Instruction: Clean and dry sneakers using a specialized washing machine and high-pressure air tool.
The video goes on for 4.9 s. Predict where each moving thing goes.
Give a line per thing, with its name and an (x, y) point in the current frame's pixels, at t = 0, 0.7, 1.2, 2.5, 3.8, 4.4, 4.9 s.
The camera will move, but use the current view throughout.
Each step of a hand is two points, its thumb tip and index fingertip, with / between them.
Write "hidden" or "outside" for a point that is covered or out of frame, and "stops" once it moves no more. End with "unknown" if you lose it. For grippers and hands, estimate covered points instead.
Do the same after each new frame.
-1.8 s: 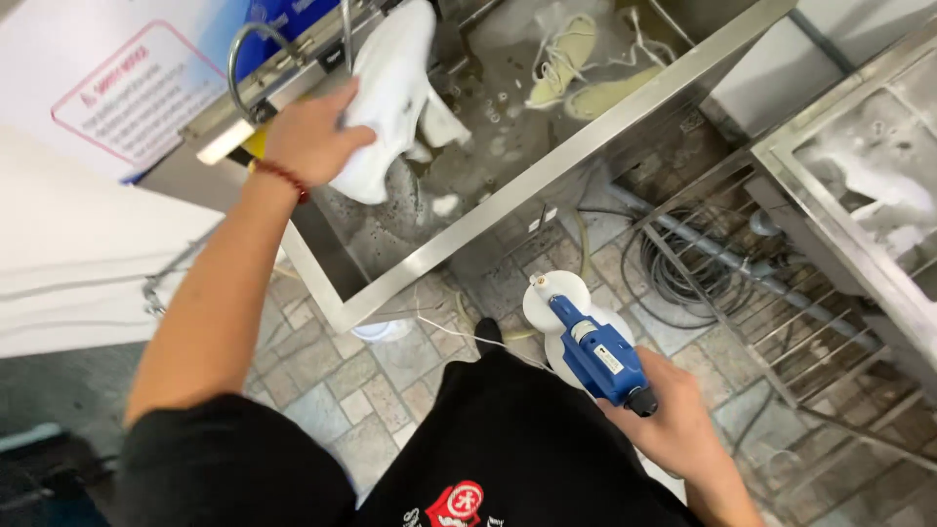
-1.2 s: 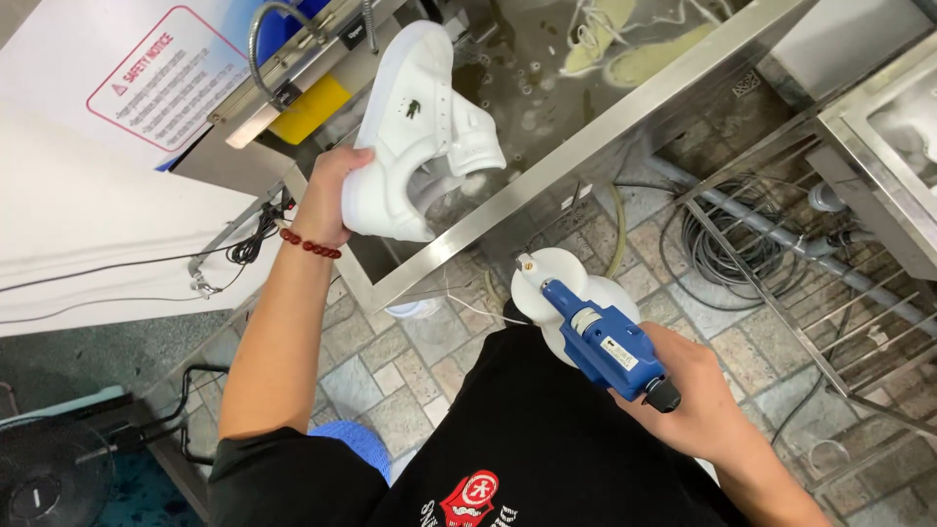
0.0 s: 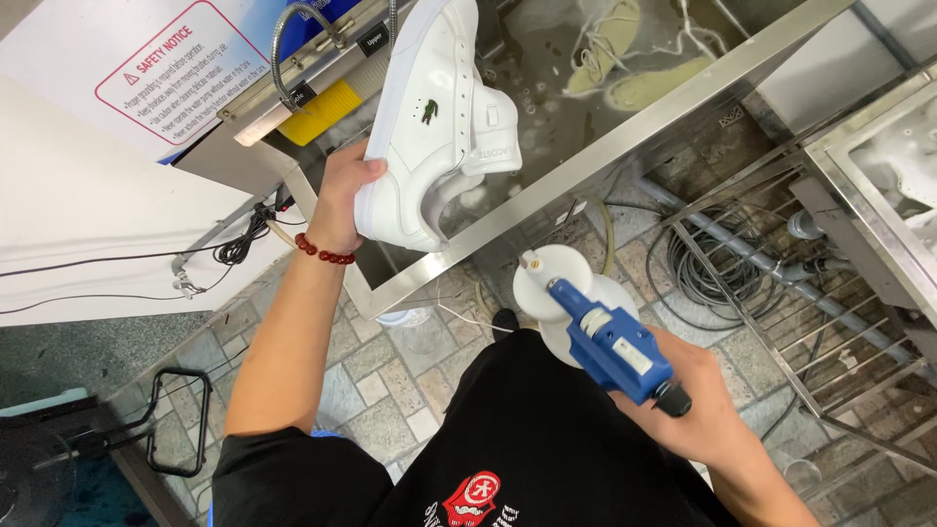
white sneaker with crocodile logo: (432, 124) (434, 112) (434, 104) (431, 109) (89, 195) (81, 362) (197, 327)
blue spray gun with white bottle: (603, 337) (604, 343) (605, 345) (587, 357) (491, 126) outside outside
left hand: (375, 166)/(407, 148) (372, 179)/(411, 135) (372, 180)/(414, 130) (379, 185)/(416, 132) (142, 290)/(77, 230) (120, 435)/(103, 387) (245, 412)/(223, 366)
right hand: (615, 393)/(616, 342) (620, 399)/(621, 361) (617, 406)/(621, 344) (618, 418)/(605, 365) (477, 234)/(479, 179) outside outside

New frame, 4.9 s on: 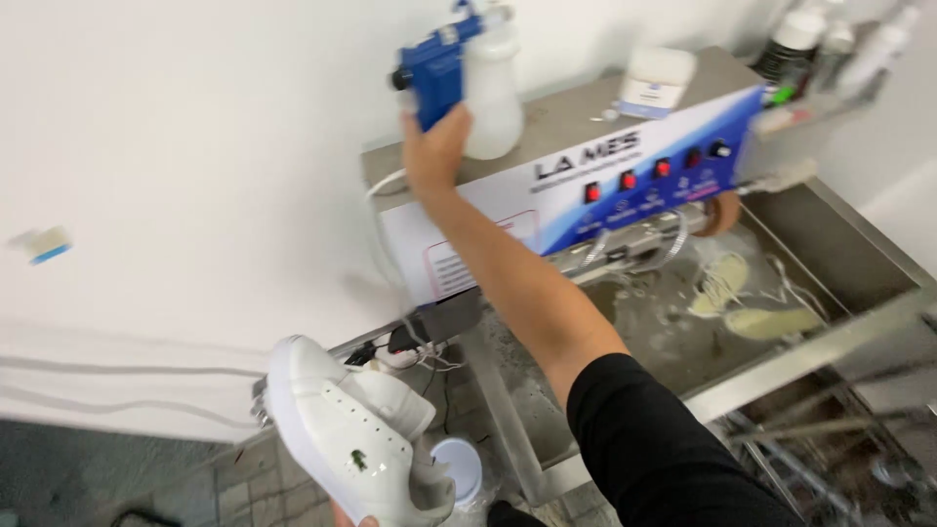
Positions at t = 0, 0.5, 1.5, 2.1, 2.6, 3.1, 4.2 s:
white sneaker with crocodile logo: (356, 436) (514, 417) (826, 379) (918, 377) outside outside outside
right hand: (403, 109)/(446, 94) (835, 474)/(856, 469) (925, 489)/outside outside outside outside outside

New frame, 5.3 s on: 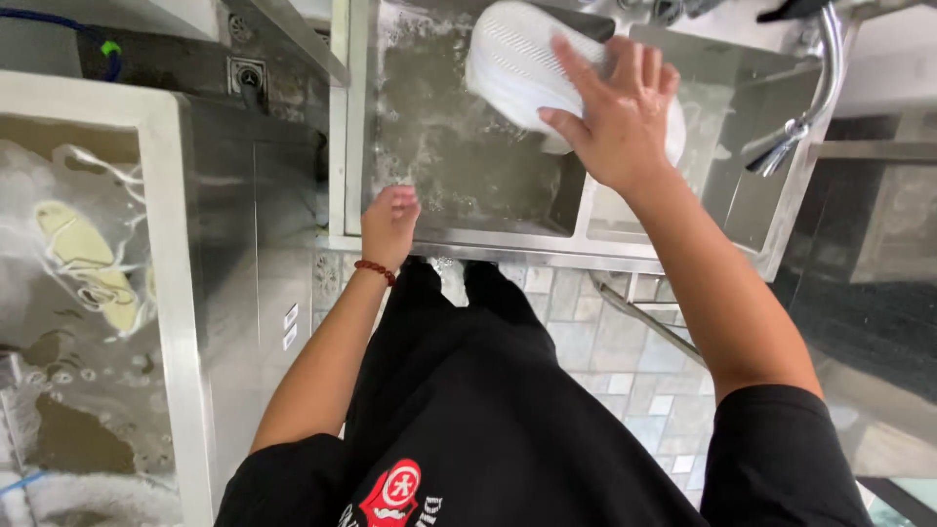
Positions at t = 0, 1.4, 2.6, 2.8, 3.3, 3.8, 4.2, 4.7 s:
white sneaker with crocodile logo: (564, 85) (633, 109) (626, 144) (635, 139) (646, 146) (620, 148) (642, 144) (623, 143)
left hand: (412, 208)/(409, 196) (607, 154)/(593, 145) (577, 103)/(577, 108) (597, 115)/(595, 109) (616, 163)/(607, 128) (637, 134)/(618, 126) (625, 144)/(624, 142) (630, 95)/(626, 88)
right hand: (543, 124)/(558, 53) (646, 107)/(661, 86) (674, 131)/(678, 112) (634, 143)/(632, 140) (601, 158)/(604, 152) (602, 151)/(612, 136) (645, 103)/(650, 98) (666, 78)/(655, 82)

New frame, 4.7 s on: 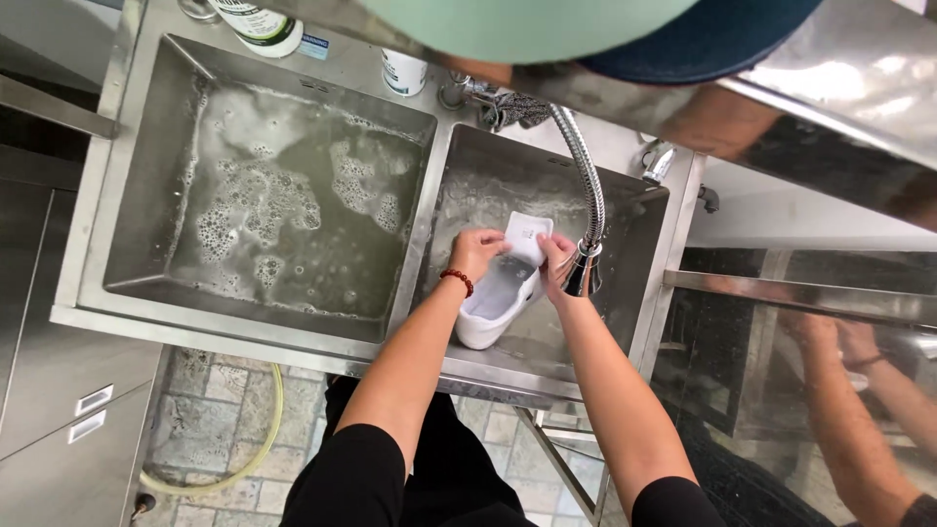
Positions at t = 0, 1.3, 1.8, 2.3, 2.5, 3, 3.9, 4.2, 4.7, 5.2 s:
white sneaker with crocodile logo: (501, 290) (490, 284) (490, 303) (527, 285) (542, 274) (517, 237) (349, 238) (346, 236) (331, 231) (271, 187)
left hand: (508, 246)/(506, 237) (510, 252)/(502, 228) (503, 280)/(499, 283) (527, 283)/(520, 255) (555, 265)/(541, 238) (511, 223)/(489, 206) (331, 229)/(325, 246) (333, 217)/(318, 239) (335, 222)/(314, 240) (279, 206)/(221, 182)
right hand: (541, 236)/(534, 237) (527, 240)/(525, 243) (496, 283)/(509, 289) (550, 269)/(536, 263) (580, 265)/(553, 254) (552, 267)/(541, 246) (448, 317)/(464, 297) (448, 316)/(462, 300) (451, 313)/(467, 296) (438, 315)/(456, 296)

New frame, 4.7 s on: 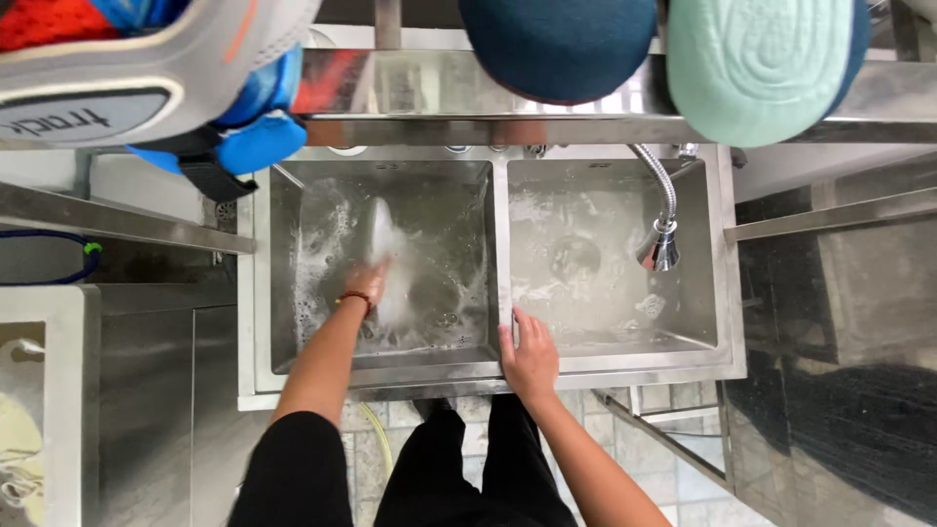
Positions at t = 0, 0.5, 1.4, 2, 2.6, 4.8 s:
white sneaker with crocodile logo: (384, 263) (324, 240) (351, 258) (361, 245) (364, 267) (233, 18)
left hand: (386, 256)/(370, 274) (333, 258)/(284, 245) (369, 310)/(296, 250) (395, 331)/(290, 291) (373, 338)/(276, 309) outside
right hand: (503, 327)/(516, 309) (490, 331)/(505, 310) (432, 299)/(467, 229) (387, 235)/(373, 221) (443, 311)/(429, 254) unknown

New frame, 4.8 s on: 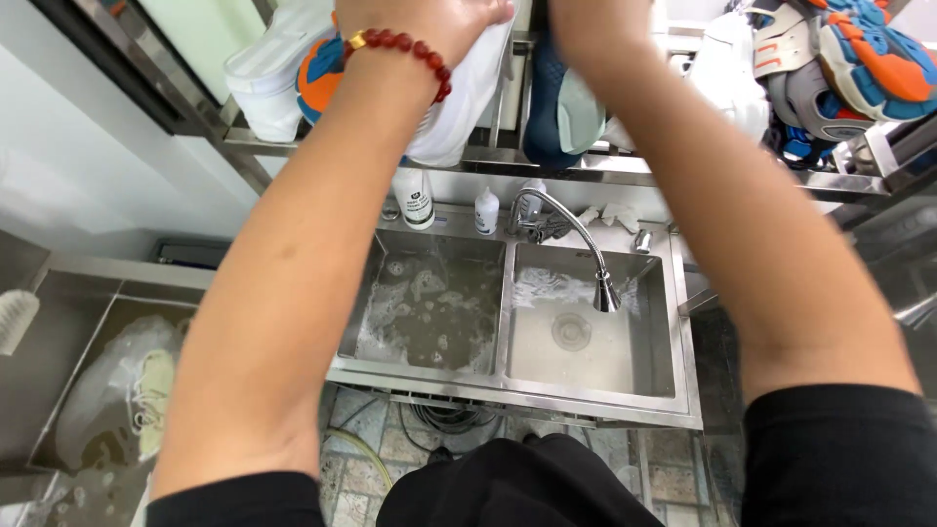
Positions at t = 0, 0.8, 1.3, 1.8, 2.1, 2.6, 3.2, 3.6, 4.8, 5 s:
white sneaker with crocodile logo: (461, 88) (497, 9) outside (490, 55) (537, 39) hidden hidden hidden hidden hidden
pale yellow laced sneaker: (152, 401) (152, 401) (152, 401) (152, 401) (152, 401) (152, 401) (152, 401) (152, 401) (196, 447) (203, 446)
navy shoe with mint insole: hidden (597, 53) (591, 78) (591, 78) hidden hidden hidden hidden hidden hidden
left hand: (508, 8)/(455, 4) outside outside (532, 19)/outside (561, 263)/(557, 258) (382, 503)/(380, 502) outside outside outside outside

